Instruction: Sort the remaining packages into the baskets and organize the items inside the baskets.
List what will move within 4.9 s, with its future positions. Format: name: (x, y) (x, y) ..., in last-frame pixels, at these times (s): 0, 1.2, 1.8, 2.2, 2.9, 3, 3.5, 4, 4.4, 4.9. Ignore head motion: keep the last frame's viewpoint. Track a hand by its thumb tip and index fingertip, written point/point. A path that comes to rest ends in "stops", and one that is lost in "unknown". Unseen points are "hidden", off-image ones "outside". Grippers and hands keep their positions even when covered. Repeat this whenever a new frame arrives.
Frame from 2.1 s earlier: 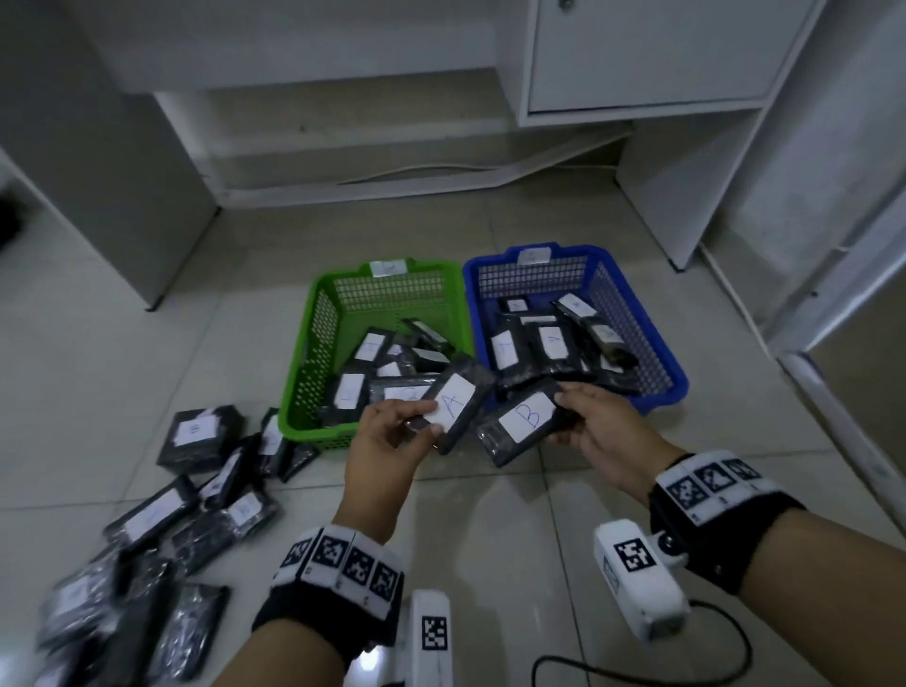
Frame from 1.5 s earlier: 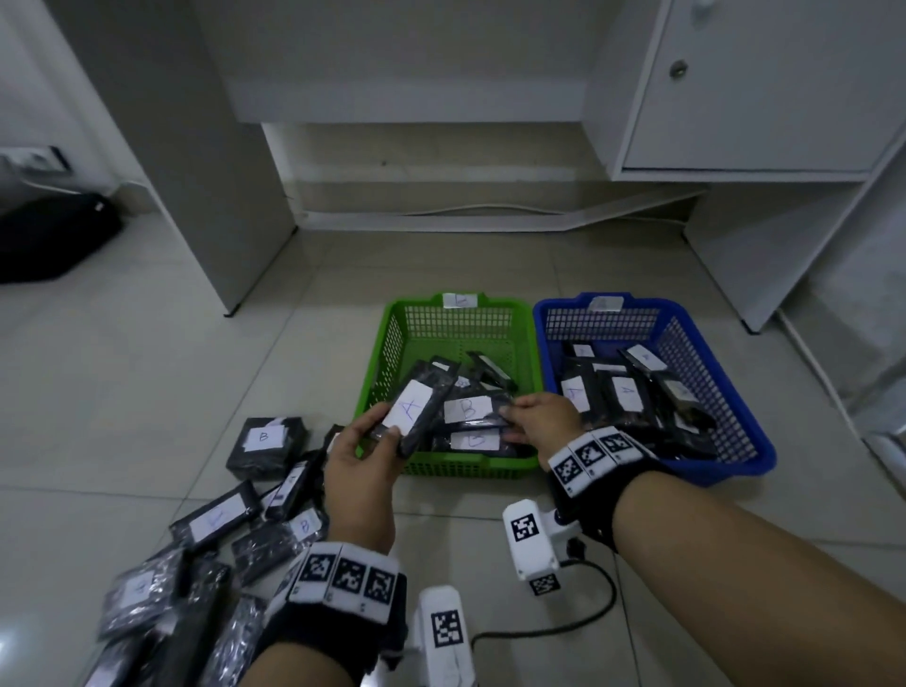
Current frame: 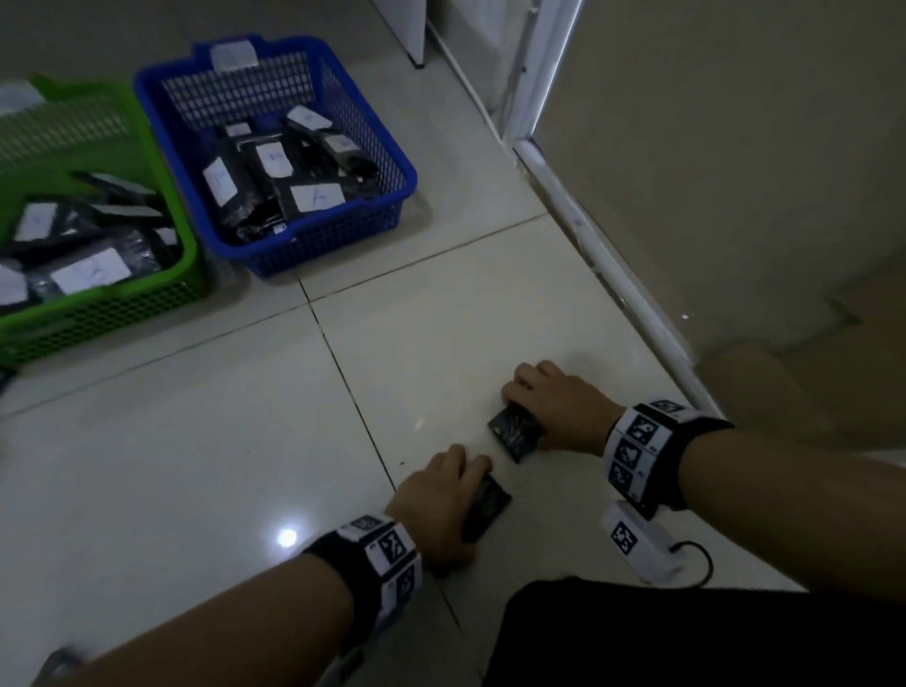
black package labeled B: (486, 506) outside (53, 184) (32, 218) (32, 218) (32, 218) (32, 218) (32, 218) (32, 218) hidden
black package labeled A: (515, 431) (94, 96) (236, 111) (218, 128) stops
small shiny package labeled B: outside outside outside outside outside outside outside outside outside (14, 206)
left hand: (471, 549)/(486, 461) outside (3, 193)/outside (54, 212)/(55, 189) outside outside outside outside outside outside
right hand: (532, 438)/(511, 402) (18, 83)/(25, 102) (219, 105)/(206, 104) (217, 131)/(220, 123) outside outside outside outside outside (24, 209)/(22, 205)

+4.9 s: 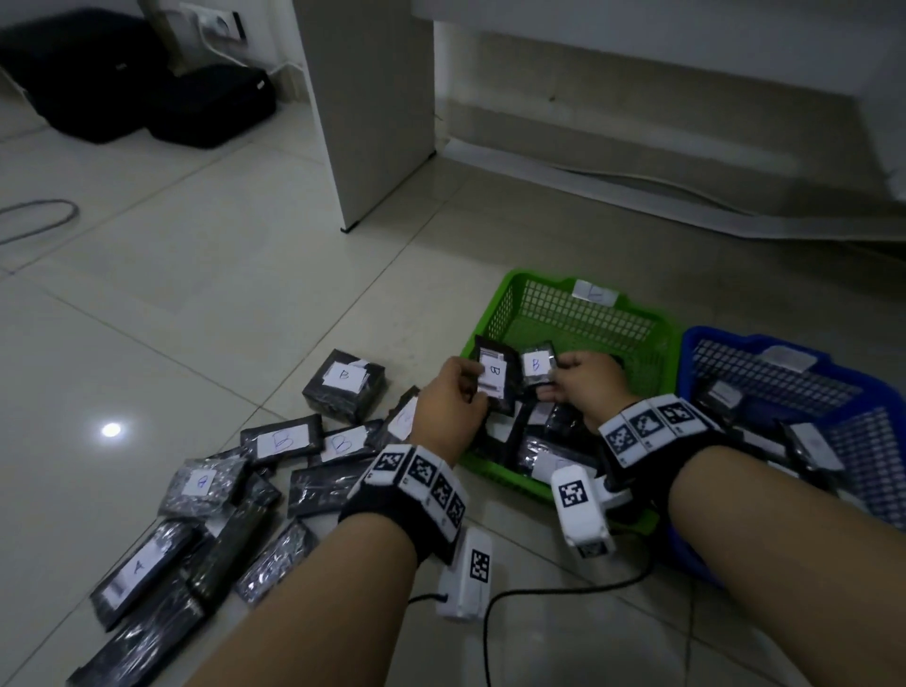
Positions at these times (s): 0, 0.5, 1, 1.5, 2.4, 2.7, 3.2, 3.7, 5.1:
black package labeled B: (405, 416) (401, 422) (397, 427) (395, 440) (547, 392) (592, 418) (577, 416) stops
black package labeled A: (328, 486) (328, 486) (344, 487) (311, 462) (463, 375) (561, 401) (775, 441) (797, 435) hidden
shiny black package labeled B: (276, 561) (276, 561) (276, 561) (276, 561) (276, 561) (276, 561) (276, 561) (276, 561) (195, 535)
left hand: (482, 395)/(482, 372) (453, 395)/(477, 384) (334, 527)/(336, 466) (294, 452)/(306, 451) (448, 386)/(444, 354) (548, 407)/(546, 385) (704, 453)/(699, 416) (675, 472)/(694, 458) (158, 521)/(189, 513)
right hand: (551, 381)/(547, 372) (528, 378)/(514, 371) (396, 419)/(385, 400) (397, 417)/(386, 412) (565, 391)/(564, 379) (630, 408)/(618, 406) (832, 446)/(806, 449) (818, 459)/(832, 441) (275, 528)/(217, 505)

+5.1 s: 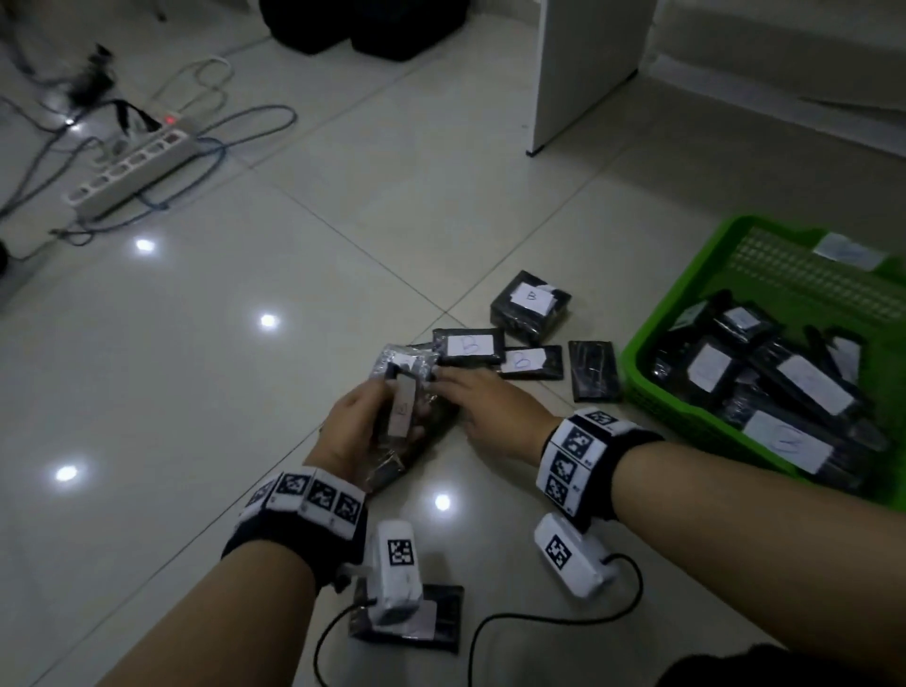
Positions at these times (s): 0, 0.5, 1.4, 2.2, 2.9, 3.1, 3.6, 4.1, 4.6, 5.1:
flat black package labeled B: (469, 344) (469, 344) (469, 344) (469, 344) (474, 345) (475, 347) (508, 331) (659, 300) (750, 315) (753, 308)
slim black package labeled B: (527, 361) (527, 361) (527, 361) (527, 361) (525, 363) (522, 364) (554, 326) (725, 308) (784, 293) (765, 287)
shiny black package labeled B: (401, 407) (436, 360) (708, 321) (726, 316) stops
long dark olive package labeled B: hidden (475, 429) (818, 332) (802, 351) stops
left hand: (394, 384)/(411, 385) (438, 362)/(438, 351) (713, 327)/(689, 311) (715, 328)/(722, 311) (454, 368)/(459, 332) (457, 357)/(455, 315) (496, 332)/(493, 309) (629, 297)/(621, 279) (723, 305)/(703, 291) (724, 301)/(712, 282)
right hand: (470, 418)/(426, 386) (507, 423)/(499, 422) (874, 349)/(858, 341) (839, 354)/(820, 341) (567, 371)/(548, 353) (558, 379)/(542, 357) (562, 337)/(560, 325) (727, 320)/(723, 298) (827, 306)/(813, 289) (807, 289)/(789, 293)

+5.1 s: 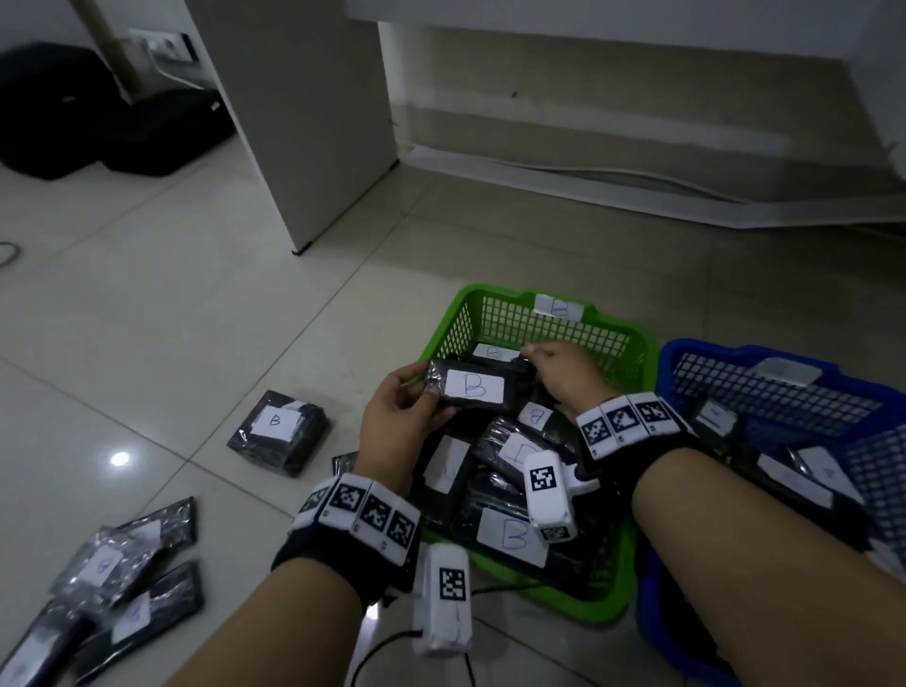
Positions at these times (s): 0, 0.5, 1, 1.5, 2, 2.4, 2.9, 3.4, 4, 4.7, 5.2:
thick black box labeled B: (279, 432) (279, 432) (279, 432) (284, 423) (314, 406) (348, 396) (382, 411) (395, 405) (571, 411) (567, 358) (571, 358)
flat black package labeled B: (474, 385) (507, 350) (487, 354) hidden hidden hidden hidden hidden hidden hidden hidden
flat black package labeled B: (344, 465) (344, 465) (344, 465) (344, 465) (344, 465) (344, 465) (336, 483) (297, 424) (477, 417) (503, 372) (494, 374)
left hand: (437, 390)/(429, 369) (399, 398)/(407, 369) (402, 400)/(405, 372) (310, 456)/(246, 413) (329, 451)/(272, 391) (350, 467)/(280, 389) (336, 498)/(335, 465) (252, 433)/(278, 431) (457, 426)/(437, 398) (479, 385)/(473, 356) (403, 411)/(419, 396)
right hand: (526, 350)/(519, 354) (527, 366)/(525, 339) (511, 376)/(494, 364) (475, 382)/(458, 361) (365, 402)/(369, 377) (368, 391)/(375, 374) (407, 407)/(411, 387) (421, 400)/(409, 381) (611, 409)/(601, 396) (601, 358)/(603, 381) (524, 397)/(511, 384)

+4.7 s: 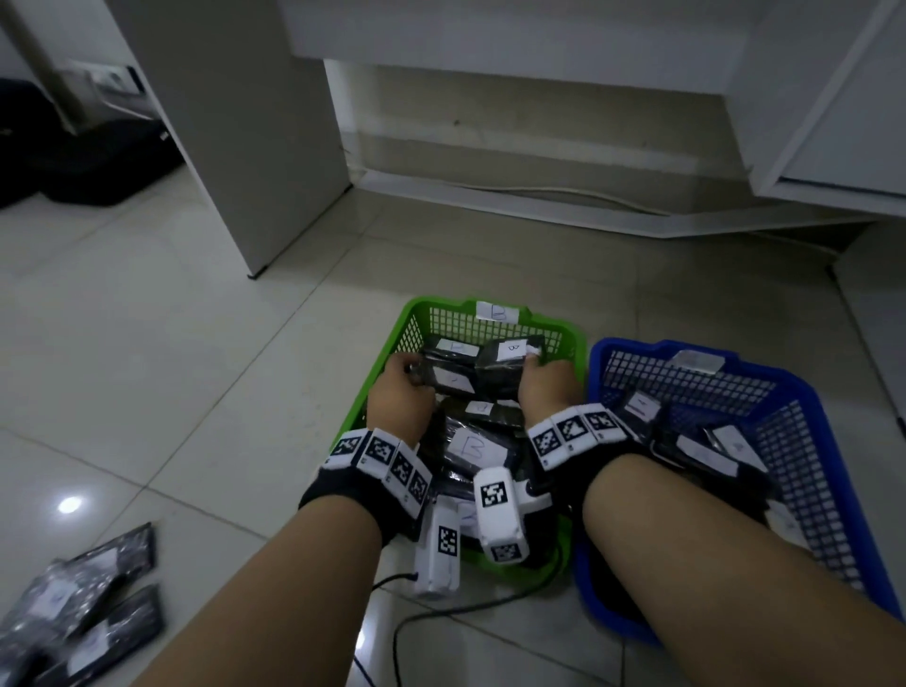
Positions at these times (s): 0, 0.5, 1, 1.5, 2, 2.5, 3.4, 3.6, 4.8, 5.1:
silvery bubble-wrapped package labeled B: (54, 598) (54, 598) (54, 598) (75, 592) (211, 456) (374, 442) (363, 456) stops
long black package labeled B: (99, 640) (99, 640) (99, 640) (112, 647) (292, 441) (436, 386) stops
small flat package labeled B: (116, 555) (116, 555) (116, 555) (116, 555) (116, 555) (116, 555) (116, 555) (96, 570) (410, 432) (460, 444)
long shiny package labeled B: outside outside outside outside outside outside outside outside (318, 443) (371, 442)
left hand: (428, 391)/(422, 365) (355, 419)/(370, 404) outside (62, 610)/(31, 583) (177, 455)/(193, 439) (340, 440)/(342, 413) outside outside (282, 463)/(291, 447) (334, 464)/(329, 443)
right hand: (537, 360)/(543, 381) (467, 398)/(455, 388) (156, 595)/(146, 547) (121, 665)/(134, 606) (308, 442)/(316, 427) (468, 389)/(465, 374) (149, 574)/(129, 530) (127, 594)/(105, 540) (434, 439)/(434, 397) (480, 437)/(481, 408)

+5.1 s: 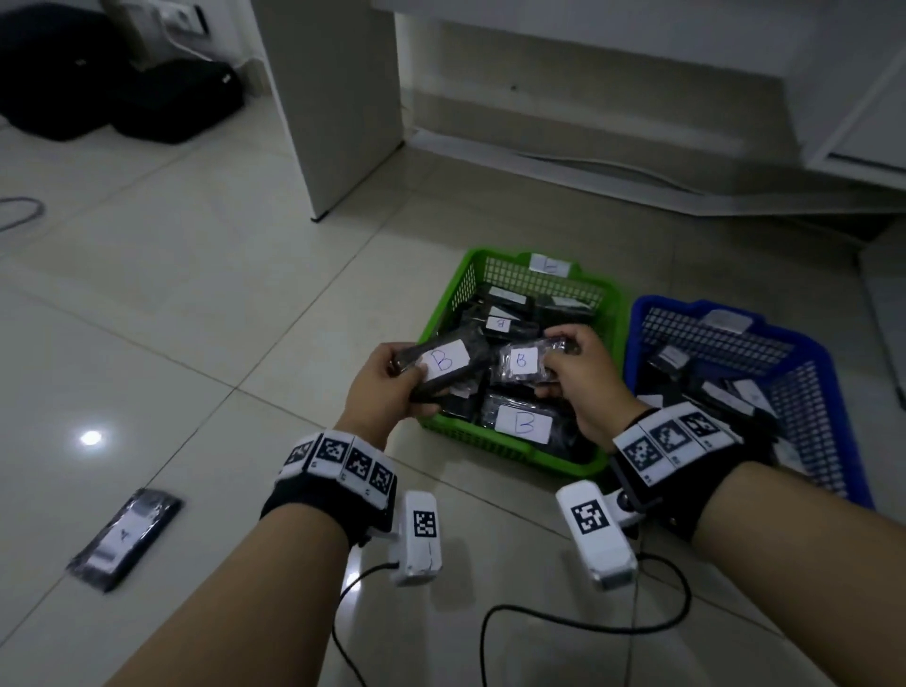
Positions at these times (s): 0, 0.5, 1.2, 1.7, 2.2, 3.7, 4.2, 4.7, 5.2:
black barcode package labeled A: (125, 538) (125, 538) (125, 538) (123, 594) (111, 645) (527, 358) (677, 373) (708, 380) (705, 382)
small flat package labeled B: (528, 361) (556, 352) stops
long shiny package labeled B: (444, 360) (488, 346) stops
wide black package labeled B: outside outside outside outside outside (518, 398) hidden hidden hidden
left hand: (421, 369)/(415, 354) (450, 356)/(447, 330) (236, 469)/(235, 434) (150, 613)/(107, 564) (101, 641)/(65, 606) (511, 359)/(500, 344) (604, 379)/(610, 368) (653, 357)/(663, 347) (673, 363)/(664, 344)
right hand: (545, 358)/(545, 335) (568, 362)/(570, 342) (398, 442)/(379, 406) (243, 605)/(208, 579) outside (588, 350)/(568, 370) (716, 384)/(713, 383) (750, 389)/(741, 378) (741, 380)/(728, 369)

